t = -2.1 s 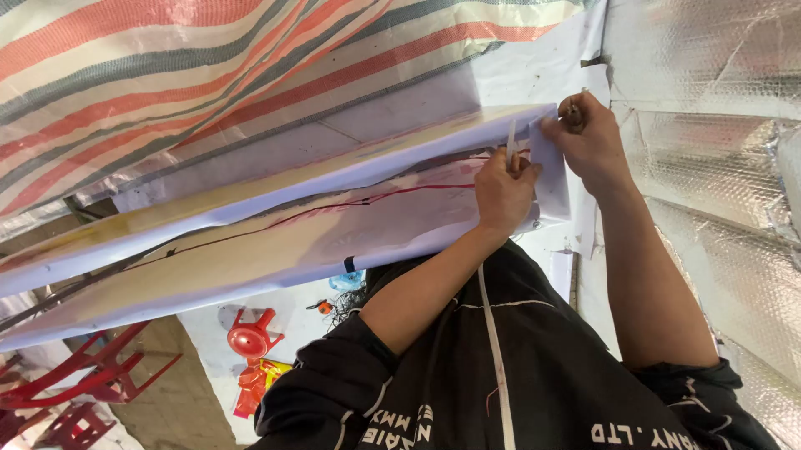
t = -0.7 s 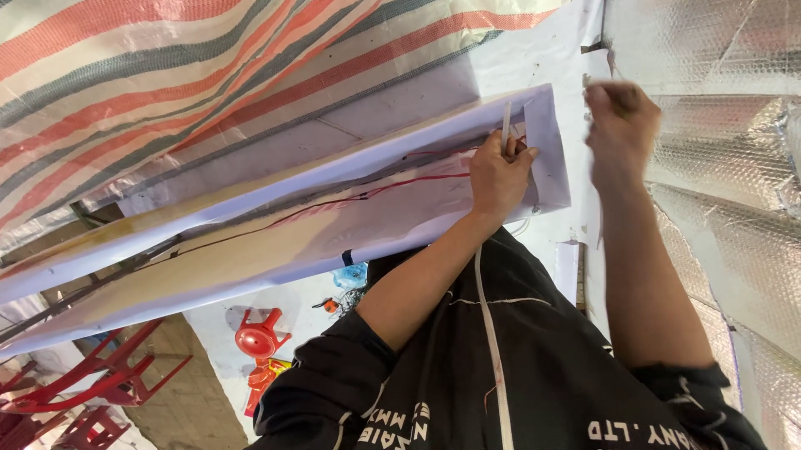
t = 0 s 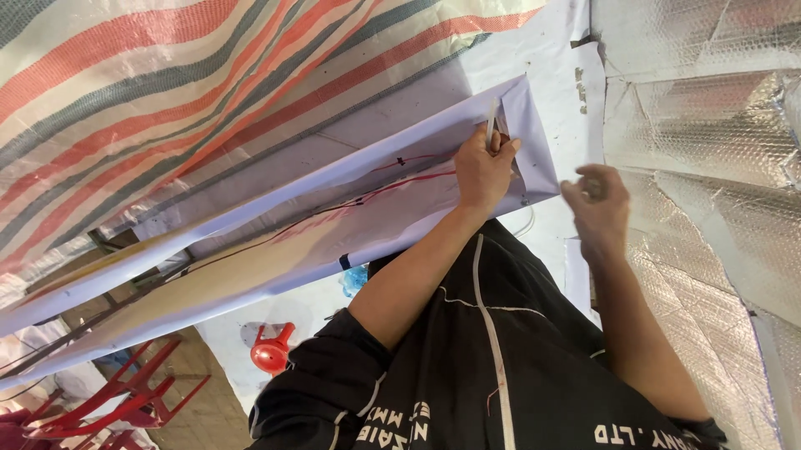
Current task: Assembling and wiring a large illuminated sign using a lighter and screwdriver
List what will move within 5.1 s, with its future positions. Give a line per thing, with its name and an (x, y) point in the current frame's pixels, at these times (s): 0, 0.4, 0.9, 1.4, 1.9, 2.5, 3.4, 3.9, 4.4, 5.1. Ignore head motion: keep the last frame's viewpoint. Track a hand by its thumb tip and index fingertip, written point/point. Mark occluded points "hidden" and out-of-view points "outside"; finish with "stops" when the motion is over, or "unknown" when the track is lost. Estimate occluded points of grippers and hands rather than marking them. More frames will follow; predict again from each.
white hot glue stick: (491, 125) (492, 126) (434, 168) (338, 259) (191, 347) (158, 367) (18, 413) outside outside outside
yellow lighter: (588, 188) (565, 188) (581, 215) (460, 261) (265, 346) (214, 356) (99, 376) (83, 373) (71, 371) (5, 392)
left hand: (520, 143)/(499, 154) (516, 145)/(498, 154) (464, 185)/(456, 169) (354, 268)/(351, 259) (201, 348)/(200, 345) (166, 370)/(166, 366) (19, 424)/(15, 415) outside/(13, 386) outside outside
right hand: (560, 182)/(576, 174) (531, 187)/(555, 172) (562, 199)/(565, 197) (433, 247)/(433, 258) (253, 337)/(244, 340) (205, 354)/(198, 358) (76, 398)/(100, 379) (70, 371)/(80, 376) (64, 371)/(63, 370) (1, 389)/outside

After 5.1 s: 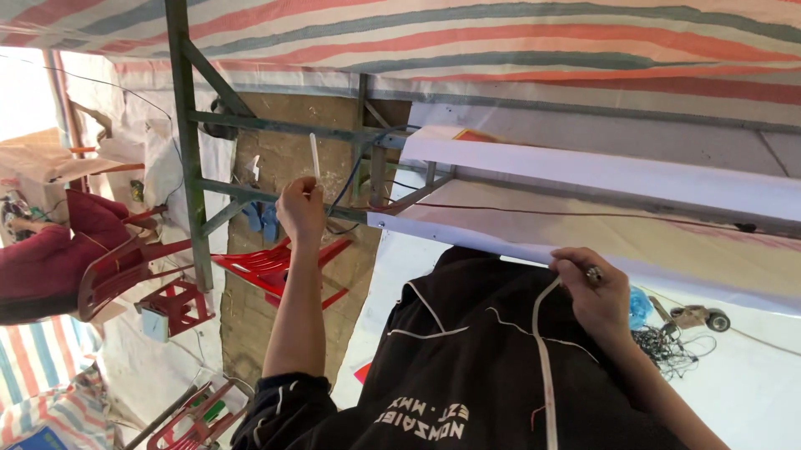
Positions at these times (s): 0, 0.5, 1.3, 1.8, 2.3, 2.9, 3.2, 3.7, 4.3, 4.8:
yellow lighter: (595, 275) (609, 289) (697, 225) (682, 217) (635, 208) (586, 172) (587, 169) (581, 178) (578, 184) (662, 219)
printed sign banner sheet with white edge: (688, 183) (688, 183) outside outside outside (735, 186) (729, 190) (716, 188) (724, 187) outside
left hand: (317, 188)/(313, 182) (324, 182)/(318, 173) (631, 172)/(649, 141) (564, 176)/(585, 157) (540, 155)/(545, 161) (500, 152)/(512, 144) (503, 157)/(512, 144) (500, 161)/(511, 145) (530, 148)/(542, 176) (534, 160)/(535, 174)
right hand: (562, 260)/(554, 254) (578, 268)/(569, 266) (724, 195)/(699, 193) (688, 186)/(677, 193) (619, 194)/(633, 177) (590, 174)/(588, 155) (601, 163)/(597, 165) (594, 165)/(596, 177) (598, 170)/(593, 180) (649, 203)/(634, 208)

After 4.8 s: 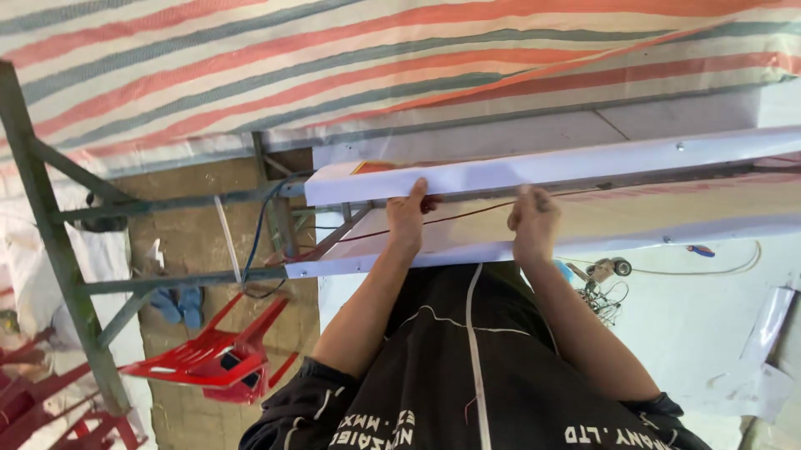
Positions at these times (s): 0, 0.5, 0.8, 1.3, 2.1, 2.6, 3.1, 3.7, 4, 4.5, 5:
yellow lighter: (539, 201) (552, 185) (548, 188) (525, 198) (508, 202) (483, 200) (476, 196) (504, 202) (476, 177) (520, 175) (679, 159)
printed sign banner sheet with white edge: (638, 156) (659, 153) (652, 155) (651, 156) (651, 158) (645, 158) (632, 159) (652, 149) (671, 149) (692, 150) (761, 143)
left hand: (426, 179)/(431, 190) (423, 174)/(426, 186) (439, 172)/(441, 184) (440, 181)/(437, 183) (440, 183)/(444, 193) (439, 181)/(446, 193) (457, 179)/(458, 154) (439, 172)/(441, 170) (440, 171)/(443, 168) (441, 181)/(441, 171) (444, 184)/(441, 172)
right hand: (526, 191)/(516, 198) (545, 162)/(542, 170) (542, 163)/(539, 169) (510, 173)/(513, 185) (496, 180)/(498, 186) (457, 180)/(461, 188) (452, 184)/(455, 193) (500, 196)/(491, 190) (482, 172)/(482, 163) (524, 167)/(523, 163) (670, 168)/(683, 146)

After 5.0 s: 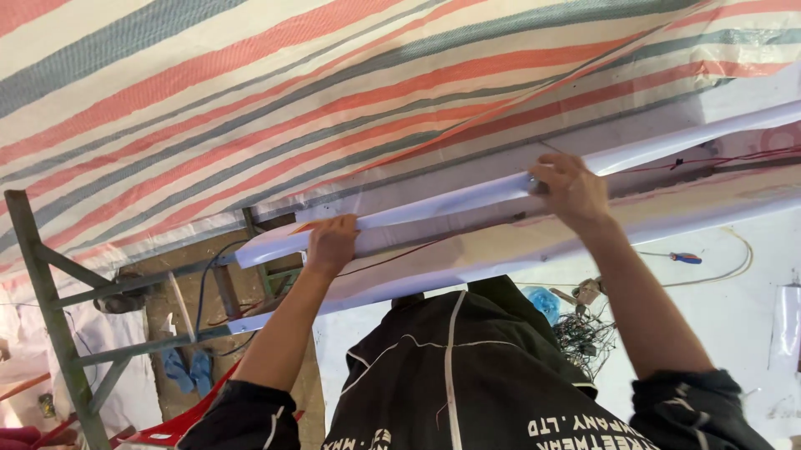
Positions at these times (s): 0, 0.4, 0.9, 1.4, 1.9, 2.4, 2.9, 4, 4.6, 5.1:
yellow lighter: (536, 186) (596, 169) (520, 188) (453, 206) (447, 212) (430, 215) (393, 231) (381, 224) (374, 223) (348, 238)
printed sign banner sheet with white edge: (595, 164) (569, 174) (596, 165) (585, 169) (585, 169) (584, 169) (569, 170) (505, 177) (488, 183) (480, 190)
left hand: (358, 234)/(351, 224) (356, 236)/(351, 222) (354, 237)/(351, 222) (352, 237)/(347, 222) (352, 237)/(346, 221) (358, 237)/(353, 221) (352, 234)/(350, 224) (357, 230)/(354, 225) (280, 250)/(286, 224) (270, 245)/(279, 237)
right hand: (532, 194)/(534, 175) (584, 176)/(590, 160) (526, 198)/(532, 186) (457, 204)/(458, 197) (453, 205)/(455, 202) (437, 207)/(434, 208) (395, 224)/(394, 222) (381, 214)/(382, 213) (380, 212)/(379, 216) (346, 244)/(340, 226)

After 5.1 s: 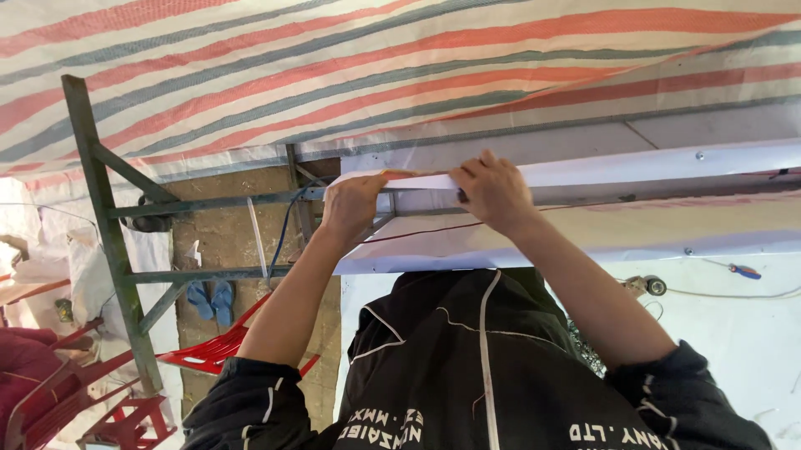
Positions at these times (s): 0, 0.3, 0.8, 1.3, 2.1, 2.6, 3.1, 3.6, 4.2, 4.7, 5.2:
yellow lighter: (463, 195) (442, 183) (439, 177) (440, 183) (448, 191) (448, 209) (438, 213) (506, 214) (501, 209) (499, 211) (498, 204)
printed sign banner sheet with white edge: (657, 164) (636, 163) (619, 166) (612, 168) (592, 165) (564, 147) (535, 135) (573, 142) (616, 157) (625, 160) (625, 163)
left hand: (373, 188)/(383, 181) (355, 173)/(370, 175) (336, 183)/(343, 187) (329, 180)/(337, 178) (321, 190)/(337, 186) (381, 234)/(377, 222) (392, 192)/(395, 202) (388, 187)/(390, 188) (445, 196)/(444, 200) (445, 196)/(442, 190) (445, 217)/(446, 217)
right hand: (458, 201)/(457, 179) (448, 177)/(450, 179) (440, 185)/(442, 173) (450, 181)/(445, 182) (462, 198)/(451, 187) (453, 192)/(448, 194) (441, 204)/(444, 212) (497, 191)/(499, 202) (488, 187)/(493, 198) (487, 190)/(488, 201) (480, 189)/(480, 198)

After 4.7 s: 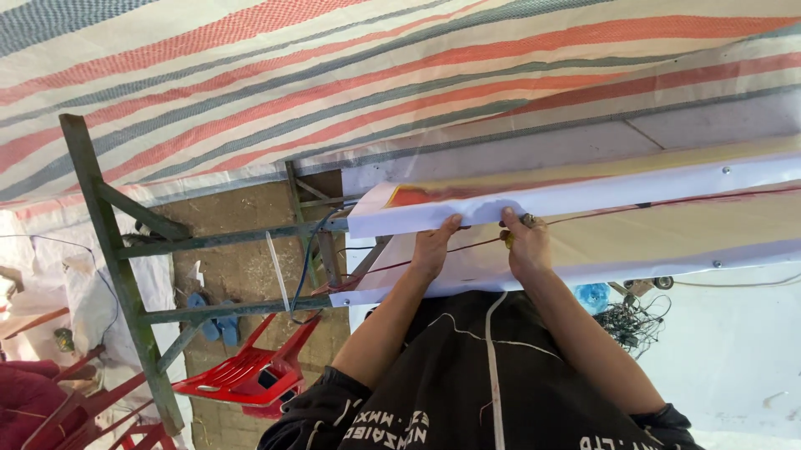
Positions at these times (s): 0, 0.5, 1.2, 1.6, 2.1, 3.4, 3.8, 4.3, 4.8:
white hot glue stick: (278, 271) (278, 271) (278, 271) (278, 271) (278, 271) (278, 271) (278, 271) (270, 253) (404, 271)
yellow lighter: (519, 226) (518, 219) (519, 227) (502, 221) (556, 223) (523, 202) (527, 201) (497, 240) (480, 268)
printed sign banner sheet with white edge: (657, 179) (649, 179) (672, 177) (670, 175) (704, 177) (697, 175) (659, 178) (649, 182) (649, 182)
left hand: (464, 214)/(459, 208) (468, 238)/(469, 237) (476, 203)/(475, 200) (477, 205)/(476, 200) (486, 202)/(481, 201) (459, 205)/(473, 190) (471, 215)/(480, 193) (273, 258)/(264, 250) (410, 284)/(415, 275)
right hand: (506, 206)/(507, 217) (498, 205)/(498, 214) (507, 208)/(508, 210) (489, 200)/(487, 207) (534, 211)/(536, 209) (526, 198)/(524, 195) (527, 202)/(526, 188) (487, 247)/(479, 221) (484, 252)/(478, 244)

